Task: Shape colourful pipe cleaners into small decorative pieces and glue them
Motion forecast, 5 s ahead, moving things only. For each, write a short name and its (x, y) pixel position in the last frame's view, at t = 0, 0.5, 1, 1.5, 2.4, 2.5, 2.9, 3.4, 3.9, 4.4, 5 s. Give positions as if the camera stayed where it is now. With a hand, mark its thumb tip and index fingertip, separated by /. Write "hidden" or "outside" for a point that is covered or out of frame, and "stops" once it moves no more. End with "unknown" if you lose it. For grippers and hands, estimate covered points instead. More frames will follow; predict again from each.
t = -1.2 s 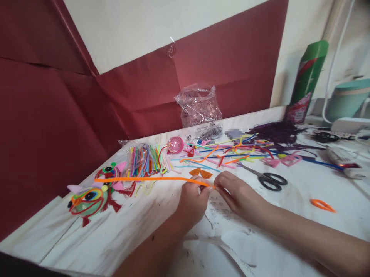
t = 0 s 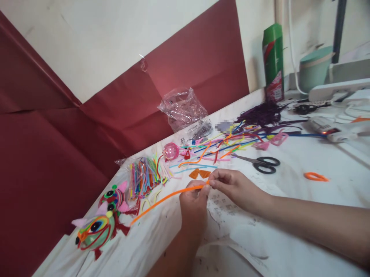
long orange pipe cleaner: (171, 196) (164, 211) (164, 191) (166, 196) (161, 195) (168, 200) (164, 188) (154, 202) (153, 196) (168, 191) (168, 200)
left hand: (207, 186)/(209, 187) (206, 187)/(207, 188) (206, 187)/(210, 190) (207, 190)/(209, 193) (207, 189)/(207, 191) (207, 189)/(209, 191) (209, 194)/(213, 196) (207, 188)/(209, 191) (209, 194)/(212, 196) (208, 188)/(209, 190) (205, 188)/(207, 190)
right hand: (209, 182)/(212, 187) (211, 182)/(214, 188) (209, 184)/(213, 191) (212, 186)/(215, 192) (208, 186)/(211, 192) (209, 185)/(212, 192) (213, 190)/(218, 195) (209, 185)/(214, 191) (214, 191)/(218, 197) (210, 184)/(214, 190) (208, 186)/(210, 190)

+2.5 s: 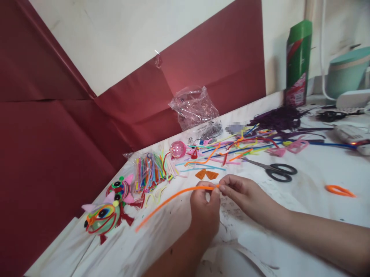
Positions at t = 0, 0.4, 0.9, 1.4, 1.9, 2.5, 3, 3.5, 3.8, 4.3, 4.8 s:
long orange pipe cleaner: (175, 195) (171, 183) (162, 196) (161, 190) (176, 187) (175, 195) (168, 188) (165, 204) (167, 186) (162, 190) (169, 199)
left hand: (215, 190)/(217, 191) (217, 194)/(221, 196) (216, 188)/(217, 191) (217, 194)/(221, 197) (217, 188)/(218, 190) (214, 187)/(215, 190) (218, 194)/(221, 197) (214, 188)/(216, 191) (215, 189)/(218, 190) (214, 189)/(216, 191) (216, 193)/(221, 195)
right hand: (219, 185)/(221, 192) (222, 190)/(226, 197) (218, 185)/(223, 192) (223, 192)/(227, 198) (220, 184)/(223, 190) (217, 186)/(219, 190) (225, 192)/(228, 198) (217, 189)/(220, 195) (219, 187)/(221, 194) (218, 188)/(221, 194) (223, 190)/(225, 196)

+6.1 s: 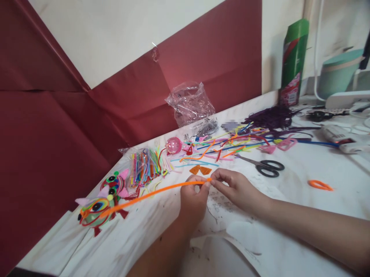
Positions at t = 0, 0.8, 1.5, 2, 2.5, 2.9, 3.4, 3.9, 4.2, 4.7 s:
long orange pipe cleaner: (156, 192) (172, 188) (162, 187) (165, 180) (152, 185) (170, 175) (157, 185) (177, 192) (184, 189) (162, 187)
right hand: (212, 181)/(214, 187) (215, 189)/(221, 195) (207, 180)/(211, 185) (209, 179)/(213, 185) (208, 183)/(211, 187) (213, 182)/(216, 188) (208, 181)/(210, 184) (214, 181)/(217, 188) (214, 185)/(215, 190) (208, 183)/(209, 186)

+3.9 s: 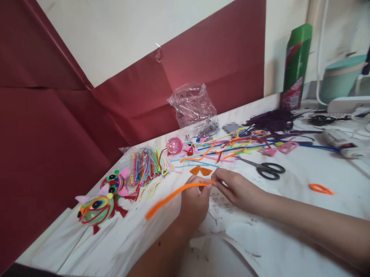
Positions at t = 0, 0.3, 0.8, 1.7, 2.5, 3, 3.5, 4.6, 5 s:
long orange pipe cleaner: (178, 192) (185, 189) (163, 186) (189, 183) (170, 186) (165, 183) (177, 180) (179, 185) (171, 175)
right hand: (215, 182)/(217, 188) (215, 186)/(216, 191) (209, 183)/(210, 186) (215, 185)/(217, 192) (213, 180)/(216, 187) (209, 182)/(211, 186) (213, 182)/(216, 189) (214, 183)/(216, 189) (210, 184)/(208, 188)

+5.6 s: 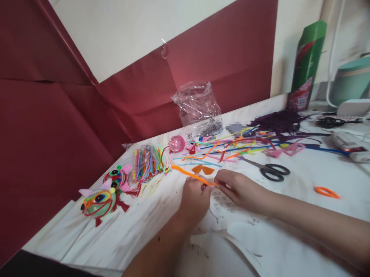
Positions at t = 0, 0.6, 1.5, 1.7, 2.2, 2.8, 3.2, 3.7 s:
long orange pipe cleaner: (194, 176) (178, 168) (199, 169) (185, 168) (188, 172) (183, 176) (190, 178) (203, 177)
left hand: (211, 186)/(213, 190) (206, 178)/(206, 181) (211, 190)/(215, 193) (208, 183)/(209, 185) (212, 184)/(213, 186) (209, 184)/(212, 186) (212, 188)/(213, 189) (211, 194)/(210, 201)
right hand: (217, 186)/(219, 192) (211, 185)/(209, 188) (218, 189)/(221, 197) (212, 182)/(214, 188) (216, 180)/(219, 187) (212, 182)/(215, 189) (213, 184)/(217, 192) (218, 191)/(223, 197)

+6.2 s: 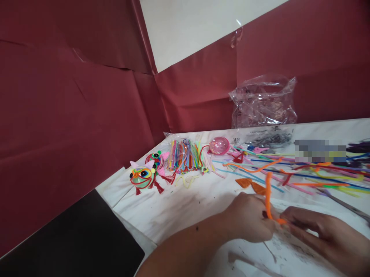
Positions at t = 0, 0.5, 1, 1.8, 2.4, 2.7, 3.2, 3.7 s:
long orange pipe cleaner: (269, 204) (254, 194) (253, 193) (263, 197) (252, 188) (265, 200) (254, 191) (257, 190)
left hand: (276, 224)/(282, 230) (281, 213)/(284, 217) (276, 213)/(280, 216) (275, 215)/(280, 220) (275, 206)/(278, 210) (275, 216)/(281, 222) (278, 207)/(278, 210) (272, 206)/(275, 209)

